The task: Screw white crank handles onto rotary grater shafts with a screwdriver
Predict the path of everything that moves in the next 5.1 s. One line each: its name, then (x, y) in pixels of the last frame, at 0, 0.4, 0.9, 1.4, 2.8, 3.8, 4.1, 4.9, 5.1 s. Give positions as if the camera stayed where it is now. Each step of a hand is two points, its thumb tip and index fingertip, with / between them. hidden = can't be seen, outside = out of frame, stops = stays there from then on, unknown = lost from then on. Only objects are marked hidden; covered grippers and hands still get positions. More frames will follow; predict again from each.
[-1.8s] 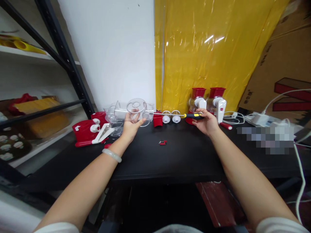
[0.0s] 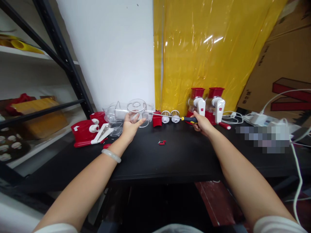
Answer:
right hand: (194, 109)/(192, 118) (195, 117)/(197, 111) (194, 110)/(192, 120) (196, 114)/(200, 109) (199, 111)/(196, 110) (192, 115)/(193, 116) (201, 107)/(193, 115) (195, 110)/(191, 116) (193, 110)/(190, 118)

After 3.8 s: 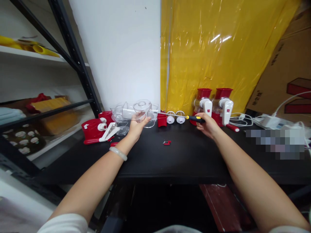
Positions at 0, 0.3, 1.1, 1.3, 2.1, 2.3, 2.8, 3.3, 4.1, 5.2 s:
right hand: (197, 116)/(198, 116) (207, 108)/(198, 116) (201, 111)/(197, 117) (199, 111)/(196, 119) (196, 113)/(196, 119) (197, 114)/(199, 114) (203, 109)/(198, 116) (198, 117)/(199, 114) (200, 111)/(198, 116) (198, 116)/(200, 115)

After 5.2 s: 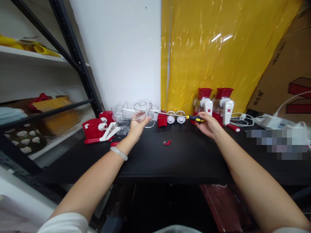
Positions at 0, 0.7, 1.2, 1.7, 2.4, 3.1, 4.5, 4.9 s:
long screwdriver with black and yellow handle: (188, 117) (183, 120) (186, 119) (186, 123) (190, 118) (189, 115) (191, 114) (192, 111)
left hand: (150, 118)/(142, 113) (148, 117)/(138, 110) (148, 116)/(139, 112) (151, 119)/(140, 110) (143, 111)/(146, 115) (141, 112)/(146, 118) (155, 123)/(146, 110) (154, 123)/(146, 110)
right hand: (199, 116)/(201, 115) (193, 119)/(191, 121) (196, 118)/(195, 119) (198, 121)/(196, 122) (202, 118)/(201, 118) (203, 113)/(201, 115) (214, 106)/(206, 115) (208, 109)/(209, 111)

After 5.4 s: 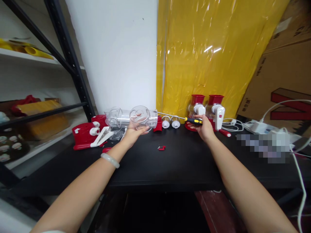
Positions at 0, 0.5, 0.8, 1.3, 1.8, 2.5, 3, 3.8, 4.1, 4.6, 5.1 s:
right hand: (201, 114)/(197, 117) (204, 116)/(202, 115) (199, 115)/(197, 120) (205, 112)/(198, 120) (207, 113)/(200, 118) (208, 112)/(200, 119) (200, 117)/(202, 116) (206, 113)/(200, 119) (199, 118)/(201, 118) (198, 116)/(199, 119) (198, 114)/(197, 120)

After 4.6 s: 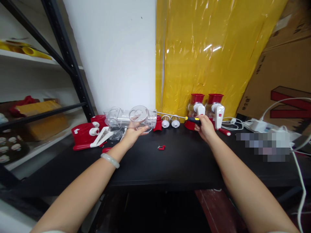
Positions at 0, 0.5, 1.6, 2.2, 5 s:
clear plastic grater housing: (138, 118) (139, 118) (142, 119) (145, 126) (142, 119)
long screwdriver with black and yellow handle: (185, 118) (185, 120) (189, 119) (188, 128) hidden
left hand: (148, 127)/(141, 115) (148, 127)/(141, 115) (149, 128)/(142, 116) (147, 139)/(143, 124) (145, 121)/(146, 122)
right hand: (197, 115)/(198, 118) (197, 113)/(197, 119) (203, 114)/(205, 118) (200, 119)/(202, 120) unknown

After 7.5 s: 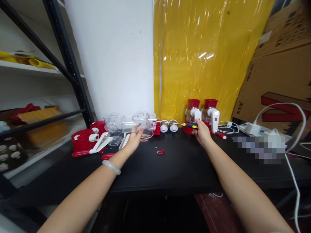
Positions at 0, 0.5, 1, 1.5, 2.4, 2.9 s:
right hand: (196, 118)/(196, 123) (204, 118)/(200, 121) (203, 120)/(202, 121) (199, 121)/(200, 122) (206, 118)/(201, 122) (199, 120)/(201, 121)

